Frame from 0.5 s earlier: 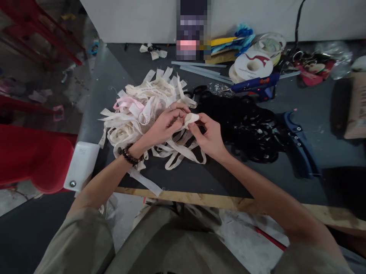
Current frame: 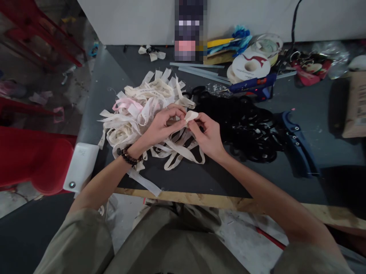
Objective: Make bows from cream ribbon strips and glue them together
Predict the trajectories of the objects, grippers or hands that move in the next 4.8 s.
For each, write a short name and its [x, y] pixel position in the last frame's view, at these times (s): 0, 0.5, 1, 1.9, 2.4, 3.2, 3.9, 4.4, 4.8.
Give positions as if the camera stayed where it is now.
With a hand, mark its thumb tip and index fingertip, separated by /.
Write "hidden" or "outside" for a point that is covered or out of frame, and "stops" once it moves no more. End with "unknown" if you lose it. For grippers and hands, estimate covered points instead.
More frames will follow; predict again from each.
left hand: [189, 121]/[183, 125] [187, 123]/[181, 126] [184, 120]/[188, 118] [184, 122]/[189, 123] [191, 127]/[183, 126] [191, 128]/[174, 115] [187, 123]/[183, 102] [190, 129]/[193, 107] [189, 129]/[190, 103]
right hand: [184, 118]/[184, 123] [184, 122]/[184, 126] [186, 118]/[187, 124] [184, 119]/[185, 125] [185, 118]/[186, 124] [186, 119]/[189, 127] [185, 119]/[184, 123] [192, 113]/[189, 122] [192, 114]/[189, 121]

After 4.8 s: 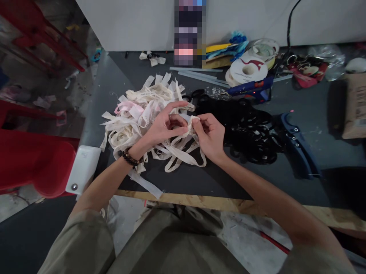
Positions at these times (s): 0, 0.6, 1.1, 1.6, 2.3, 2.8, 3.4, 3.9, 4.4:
left hand: [189, 131]/[190, 105] [189, 130]/[189, 101] [186, 124]/[180, 98] [187, 127]/[184, 97] [186, 121]/[184, 99] [188, 125]/[189, 108] [187, 120]/[177, 115] [188, 125]/[174, 117] [187, 125]/[177, 121]
right hand: [192, 117]/[189, 124] [191, 117]/[189, 123] [183, 124]/[189, 120] [185, 122]/[193, 116] stops

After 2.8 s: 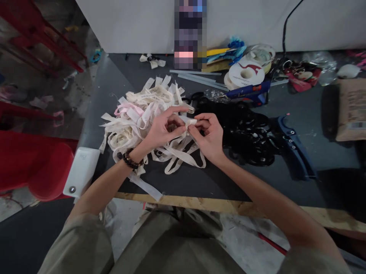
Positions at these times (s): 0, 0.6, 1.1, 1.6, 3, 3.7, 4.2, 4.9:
left hand: [189, 127]/[189, 111] [188, 122]/[177, 117] [188, 127]/[174, 119] [187, 127]/[177, 122] [191, 129]/[188, 126] [190, 128]/[182, 128] [191, 130]/[179, 131] [188, 126]/[172, 119]

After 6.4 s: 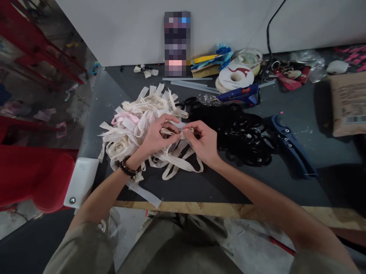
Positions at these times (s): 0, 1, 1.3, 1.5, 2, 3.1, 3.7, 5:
cream ribbon bow: [184, 133] [177, 129] [177, 131] [181, 136] [180, 134] [184, 133] stops
left hand: [185, 135]/[178, 127] [180, 128]/[171, 113] [176, 124]/[166, 125] [185, 133]/[177, 132] [176, 128]/[177, 131] [185, 132]/[183, 133] [184, 132]/[179, 134] [186, 135]/[184, 135]

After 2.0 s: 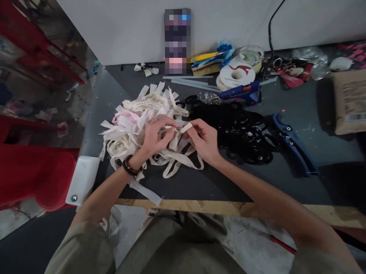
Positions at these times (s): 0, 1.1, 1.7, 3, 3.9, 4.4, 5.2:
left hand: [176, 127]/[177, 129] [186, 131]/[183, 132] [184, 130]/[179, 132] [186, 133]/[184, 133] [186, 137]/[173, 137] [188, 136]/[174, 131] [185, 135]/[181, 118]

